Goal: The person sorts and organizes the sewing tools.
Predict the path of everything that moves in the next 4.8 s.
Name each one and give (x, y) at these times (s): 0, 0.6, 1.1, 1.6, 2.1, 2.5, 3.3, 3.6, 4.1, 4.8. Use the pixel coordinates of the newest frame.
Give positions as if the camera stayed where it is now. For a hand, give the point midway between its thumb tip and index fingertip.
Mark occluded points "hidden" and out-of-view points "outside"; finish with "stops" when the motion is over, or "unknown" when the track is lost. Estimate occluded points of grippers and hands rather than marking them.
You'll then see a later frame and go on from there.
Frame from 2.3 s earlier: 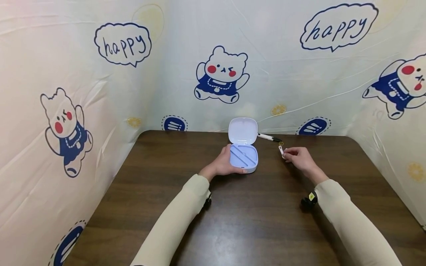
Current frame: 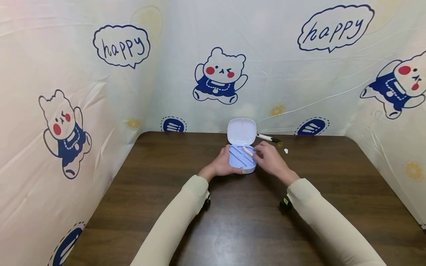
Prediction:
small white needle threader: (286, 151) (286, 151) (286, 151) (286, 150) (285, 151) (283, 154) (271, 158) (264, 158) (257, 158) (244, 153)
right hand: (247, 153) (263, 154) (279, 155) (284, 152) (280, 151) (278, 154) (266, 157) (259, 156) (252, 156) (240, 151)

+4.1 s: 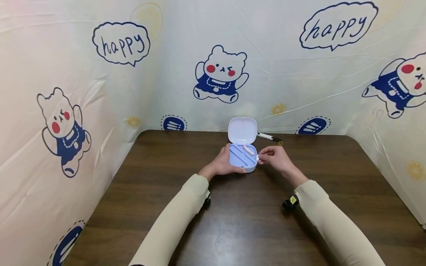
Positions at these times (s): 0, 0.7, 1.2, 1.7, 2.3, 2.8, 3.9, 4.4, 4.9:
small white needle threader: (258, 157) (245, 152) (240, 149) (232, 152) (231, 155) stops
right hand: (253, 155) (241, 150) (236, 147) (228, 151) (233, 151) (246, 154) (275, 145) stops

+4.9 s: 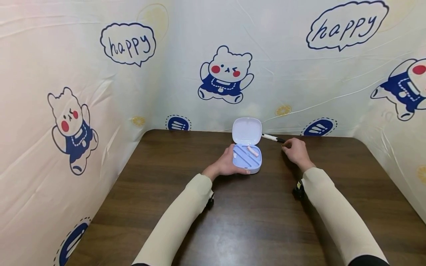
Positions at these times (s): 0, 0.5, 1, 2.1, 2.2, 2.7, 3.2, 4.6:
gold thimble ring: (284, 147) (282, 150) (273, 157) (253, 158) (250, 158) (243, 161) stops
right hand: (277, 147) (276, 149) (268, 157) (246, 157) (244, 158) (236, 161) (234, 164) (257, 150)

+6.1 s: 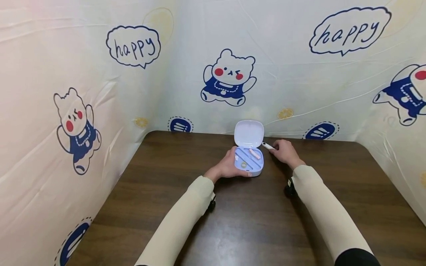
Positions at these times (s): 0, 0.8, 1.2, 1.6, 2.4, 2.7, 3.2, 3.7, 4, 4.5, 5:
white thread snips with black cap: (272, 149) (272, 157) (273, 157) (273, 157) (262, 153) (257, 154) (250, 156) stops
left hand: (239, 160) (239, 160) (239, 160) (239, 160) (239, 160) (239, 160) (239, 160) (239, 161) (239, 160) (236, 153) (230, 139)
right hand: (266, 149) (267, 161) (269, 161) (268, 160) (256, 152) (251, 154) (244, 156) (244, 159) (245, 159) (258, 146) (257, 132)

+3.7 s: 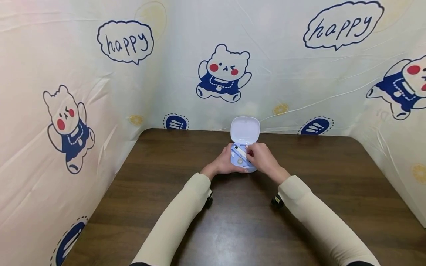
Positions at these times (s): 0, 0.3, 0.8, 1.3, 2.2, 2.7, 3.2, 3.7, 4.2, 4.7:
left hand: (235, 157) (235, 156) (233, 149) (226, 136) (226, 130) (226, 133) (228, 136) (230, 144) (231, 152) (232, 153)
right hand: (240, 155) (241, 155) (254, 142) (252, 128) (250, 130) (249, 137) (250, 139) (247, 147) (245, 154) (245, 156)

